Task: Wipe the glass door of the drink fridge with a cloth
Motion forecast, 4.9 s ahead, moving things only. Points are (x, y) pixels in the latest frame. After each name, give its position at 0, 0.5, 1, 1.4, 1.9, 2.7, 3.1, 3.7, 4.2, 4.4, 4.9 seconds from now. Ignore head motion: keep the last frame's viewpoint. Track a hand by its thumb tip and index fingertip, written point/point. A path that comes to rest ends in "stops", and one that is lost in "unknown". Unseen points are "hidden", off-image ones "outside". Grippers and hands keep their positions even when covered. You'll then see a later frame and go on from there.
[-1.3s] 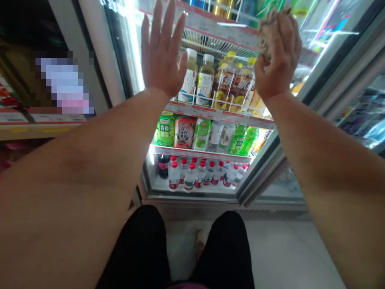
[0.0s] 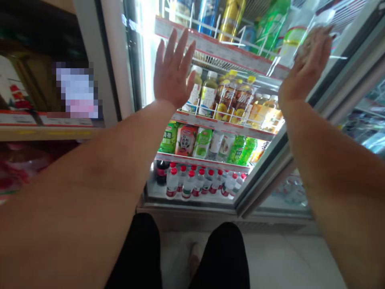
beige cleaning cloth: (312, 45) (282, 28) (240, 31) (220, 17) (205, 25) (226, 40) (242, 59) (291, 50) (285, 83) (287, 81) (295, 78)
right hand: (299, 56)/(316, 33) (270, 43)/(281, 19) (234, 43)/(235, 19) (215, 29)/(208, 5) (200, 35)/(189, 15) (222, 52)/(215, 30) (239, 70)/(233, 50) (278, 67)/(282, 44) (280, 88)/(286, 67) (280, 90)/(283, 69) (284, 87)/(292, 69)

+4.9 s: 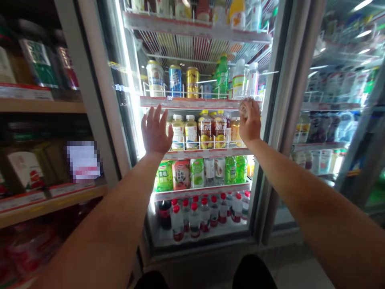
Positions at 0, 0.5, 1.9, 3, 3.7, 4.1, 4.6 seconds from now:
beige cleaning cloth: (247, 108) (237, 104) (194, 115) (214, 120) (203, 112) (185, 150) (174, 160)
left hand: (172, 127)/(169, 109) (172, 127)/(170, 109) (172, 127)/(168, 111) (173, 127)/(167, 111) (174, 148)/(169, 132) (169, 171)/(163, 157) (169, 171)/(162, 156)
right hand: (242, 116)/(243, 103) (233, 112)/(231, 95) (196, 122)/(186, 108) (217, 137)/(207, 128) (208, 131)/(198, 120) (197, 162)/(181, 157) (186, 173)/(171, 168)

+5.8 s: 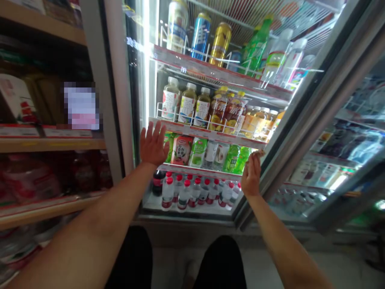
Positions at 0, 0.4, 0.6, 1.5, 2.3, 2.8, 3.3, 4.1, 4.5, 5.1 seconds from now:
beige cleaning cloth: (257, 156) (230, 171) (239, 158) (194, 146) (158, 175) (177, 184) (215, 180) (256, 166) (262, 155) (206, 148)
right hand: (246, 166)/(251, 155) (232, 181)/(227, 171) (235, 174)/(232, 163) (197, 164)/(188, 155) (162, 188)/(154, 182) (187, 194)/(178, 190) (220, 192)/(212, 182) (243, 177)/(248, 166) (246, 166)/(254, 154) (209, 164)/(202, 152)

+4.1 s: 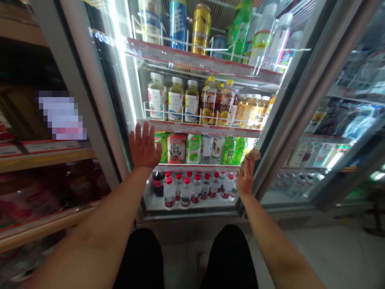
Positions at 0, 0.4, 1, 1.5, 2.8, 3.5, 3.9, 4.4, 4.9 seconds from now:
beige cleaning cloth: (253, 156) (257, 144) (200, 144) (173, 149) (159, 108) (207, 118) (235, 123) (272, 114) (278, 93)
right hand: (241, 168)/(245, 157) (243, 157)/(249, 144) (205, 160)/(196, 149) (184, 163)/(172, 154) (171, 130)/(162, 120) (216, 136)/(206, 124) (239, 140)/(234, 128) (260, 133)/(261, 119) (262, 116)/(264, 100)

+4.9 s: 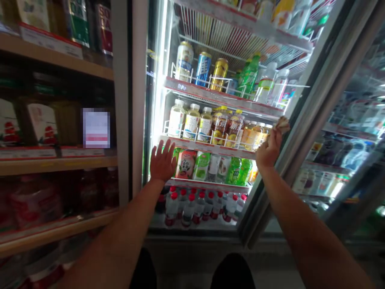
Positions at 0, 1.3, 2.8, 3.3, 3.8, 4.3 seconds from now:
beige cleaning cloth: (282, 125) (188, 124) (243, 87) (277, 104) (293, 101) (279, 75)
right hand: (268, 142)/(270, 130) (195, 143)/(184, 131) (240, 113)/(235, 96) (266, 123)/(265, 108) (280, 115)/(279, 102) (265, 95)/(266, 80)

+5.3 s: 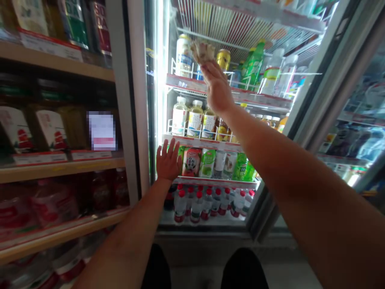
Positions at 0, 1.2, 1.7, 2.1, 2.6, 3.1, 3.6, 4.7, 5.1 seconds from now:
beige cleaning cloth: (202, 53) (162, 66) (241, 47) (306, 31) (319, 71) (312, 97) (275, 97) (190, 114) (174, 136)
right hand: (200, 81)/(196, 66) (178, 85)/(167, 77) unknown

